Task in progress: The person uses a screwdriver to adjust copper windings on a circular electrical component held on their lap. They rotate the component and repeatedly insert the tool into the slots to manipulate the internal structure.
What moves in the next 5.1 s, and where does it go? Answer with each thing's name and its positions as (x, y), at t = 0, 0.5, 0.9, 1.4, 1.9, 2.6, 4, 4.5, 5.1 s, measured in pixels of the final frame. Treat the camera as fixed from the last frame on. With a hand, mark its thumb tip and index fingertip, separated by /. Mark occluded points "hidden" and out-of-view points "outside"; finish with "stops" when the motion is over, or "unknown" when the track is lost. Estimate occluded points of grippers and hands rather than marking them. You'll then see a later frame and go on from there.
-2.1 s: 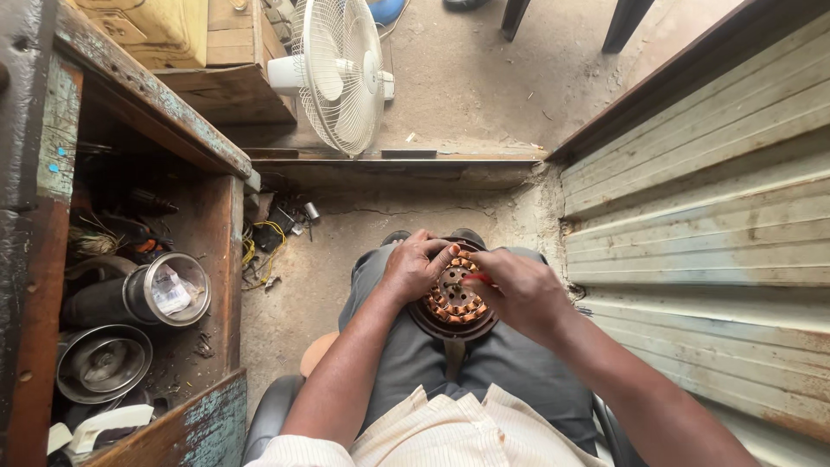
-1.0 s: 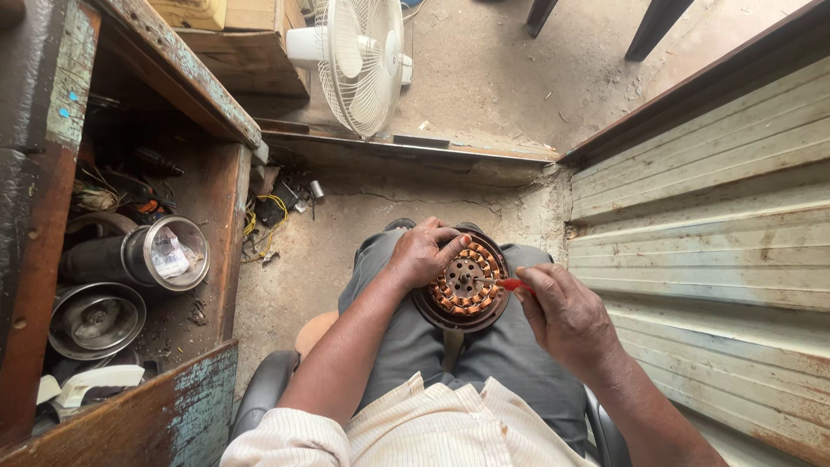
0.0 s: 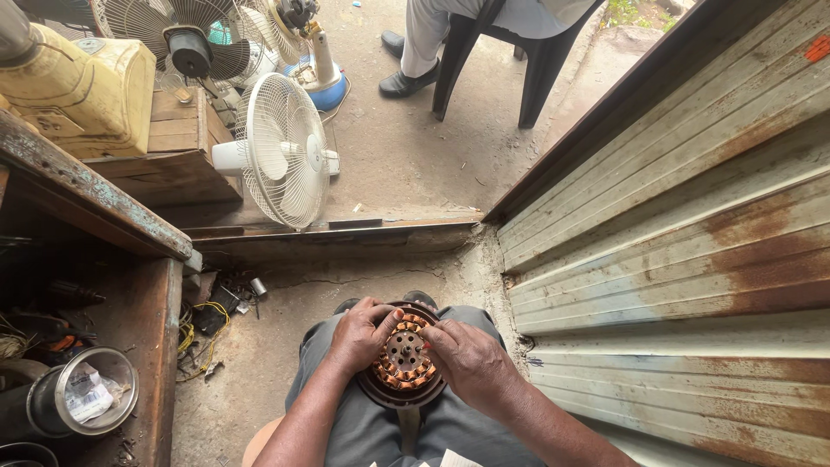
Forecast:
red-handled screwdriver: (427, 346) (426, 348) (425, 349) (425, 347) (425, 347) (425, 344) (453, 324) (443, 327) (428, 328)
right hand: (425, 351)/(424, 330) (428, 358)/(416, 328) (427, 356)/(414, 327) (428, 355)/(413, 322) (428, 352)/(412, 319) (421, 342)/(419, 304) (453, 332)/(471, 297) (443, 337)/(454, 302) (429, 338)/(427, 299)

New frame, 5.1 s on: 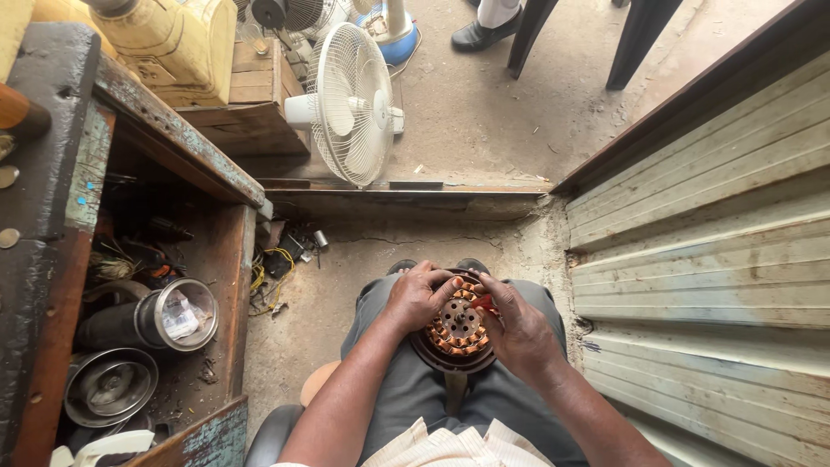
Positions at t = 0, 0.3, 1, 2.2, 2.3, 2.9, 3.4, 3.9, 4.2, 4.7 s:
round fan motor with copper windings: (456, 320) (459, 321) (458, 325) (458, 323) (458, 326) (455, 332) (458, 335) (469, 351) (476, 345) (476, 345)
red-handled screwdriver: (482, 302) (485, 302) (486, 306) (483, 306) (482, 311) (479, 321) (478, 336) (501, 360) (501, 342) (492, 341)
left hand: (461, 282)/(455, 278) (463, 287)/(454, 280) (459, 283)/(442, 261) (458, 285)/(457, 279) (459, 288)/(457, 281) (455, 282)/(453, 281) (449, 288)/(451, 274) (453, 296)/(450, 290) (458, 296)/(452, 294) (456, 302)/(462, 305)
right hand: (482, 312)/(485, 273) (480, 310)/(488, 271) (482, 311)/(493, 273) (479, 309)/(481, 283) (473, 310)/(481, 281) (483, 328)/(481, 298) (477, 346)/(473, 318) (501, 359)/(498, 335) (508, 356)/(507, 329) (496, 353)/(492, 324)

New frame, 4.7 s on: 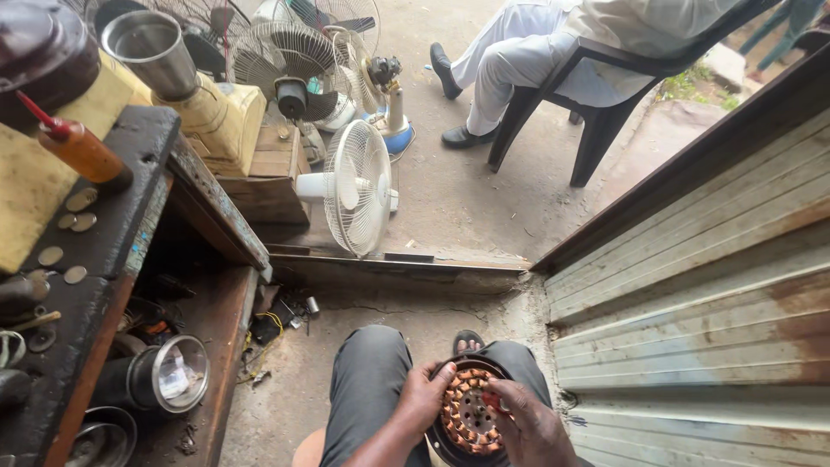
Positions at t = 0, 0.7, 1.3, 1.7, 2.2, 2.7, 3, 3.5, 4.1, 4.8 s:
round fan motor with copper windings: (473, 410) (467, 391) (472, 393) (477, 396) (474, 397) (475, 391) stops
red-handled screwdriver: (493, 401) (492, 385) (484, 391) (558, 387) (550, 338) (536, 405) (561, 415) (533, 430) (538, 421) (537, 414)
left hand: (455, 366)/(459, 370) (452, 342)/(457, 347) (458, 344)/(459, 349) (457, 346)/(459, 353) (455, 346)/(457, 356) (460, 342)/(458, 348) stops
right hand: (496, 414)/(493, 384) (492, 393)/(491, 368) (480, 392)/(485, 368) (542, 379)/(555, 373) (539, 323)/(541, 313) (519, 392)/(523, 381) (552, 406)/(553, 395) (521, 422)/(521, 407) (529, 415)/(531, 406) (528, 411)/(530, 401)

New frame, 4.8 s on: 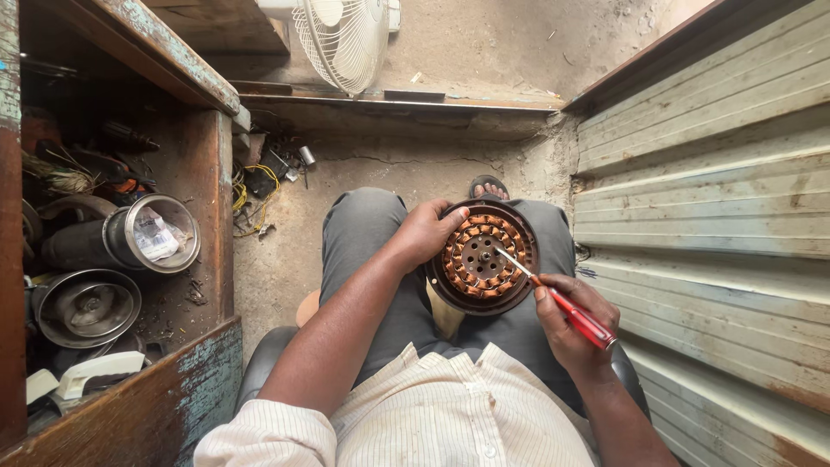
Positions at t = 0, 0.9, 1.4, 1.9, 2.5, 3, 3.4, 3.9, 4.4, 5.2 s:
red-handled screwdriver: (552, 293) (530, 275) (521, 255) (528, 268) (525, 262) (549, 285) (541, 305) (534, 309) (546, 302) (575, 284)
left hand: (466, 211)/(464, 216) (469, 218)/(465, 223) (469, 222)/(470, 228) (468, 223)/(468, 232) (466, 222)/(467, 229) (467, 216)/(468, 221) (465, 220)/(465, 223) (468, 226)/(466, 232) (465, 206)/(465, 213) (474, 225)/(466, 229)
right hand: (542, 290)/(545, 279) (510, 273)/(518, 262) (508, 263)/(524, 238) (515, 272)/(540, 249) (516, 263)/(541, 233) (523, 280)/(529, 271) (526, 302)/(531, 289) (524, 307)/(526, 293) (472, 209)/(477, 187) (562, 296)/(644, 243)

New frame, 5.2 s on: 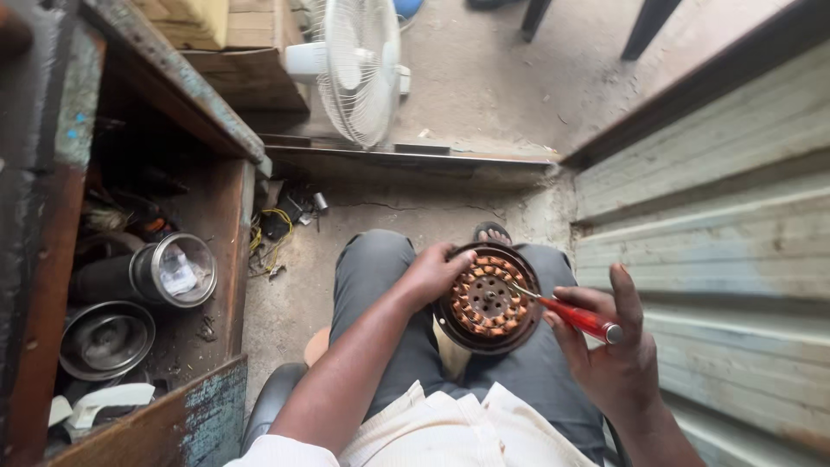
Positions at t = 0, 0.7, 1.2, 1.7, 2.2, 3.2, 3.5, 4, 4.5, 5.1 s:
round fan motor with copper windings: (489, 297) (489, 298) (496, 302) (485, 308) (476, 302) (473, 301) (474, 297) (483, 300) (472, 303) (479, 295)
red-handled screwdriver: (562, 309) (511, 301) (543, 267) (499, 299) (493, 296) (486, 300) (485, 302) (489, 305) (480, 302) (464, 316)
left hand: (473, 258)/(467, 262) (473, 256)/(471, 259) (478, 258)/(473, 256) (472, 263)/(469, 262) (465, 268)/(462, 271) (458, 264)/(462, 267) (457, 264)/(461, 265) (458, 260)/(463, 262) (451, 269)/(461, 263) (456, 262)/(460, 262)
right hand: (552, 320)/(619, 269) (508, 307)/(536, 265) (529, 274)/(560, 236) (492, 308)/(498, 279) (488, 307)/(497, 259) (478, 306)/(488, 267) (476, 308)/(482, 272) (476, 311)/(482, 281) (474, 311)/(477, 288) (466, 310)/(469, 295)

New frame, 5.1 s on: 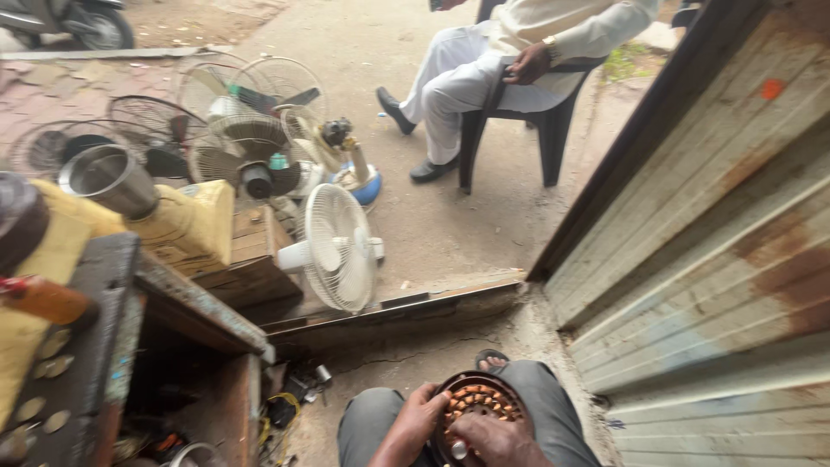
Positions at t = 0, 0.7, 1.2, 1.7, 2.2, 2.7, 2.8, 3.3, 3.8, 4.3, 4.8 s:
red-handled screwdriver: (459, 448) (474, 409) (517, 385) (501, 393) (487, 396) (473, 398) (475, 395) (472, 402) (470, 400) (471, 396) (463, 402)
right hand: (460, 440)/(457, 424) (468, 424)/(466, 395) (509, 400)/(514, 375) (496, 404)/(501, 378) (480, 405)/(481, 381) (484, 408)/(476, 381) (482, 403)/(476, 377) (472, 406)/(467, 381) (469, 402)/(464, 379) (477, 403)/(472, 372) (467, 411)/(457, 381)

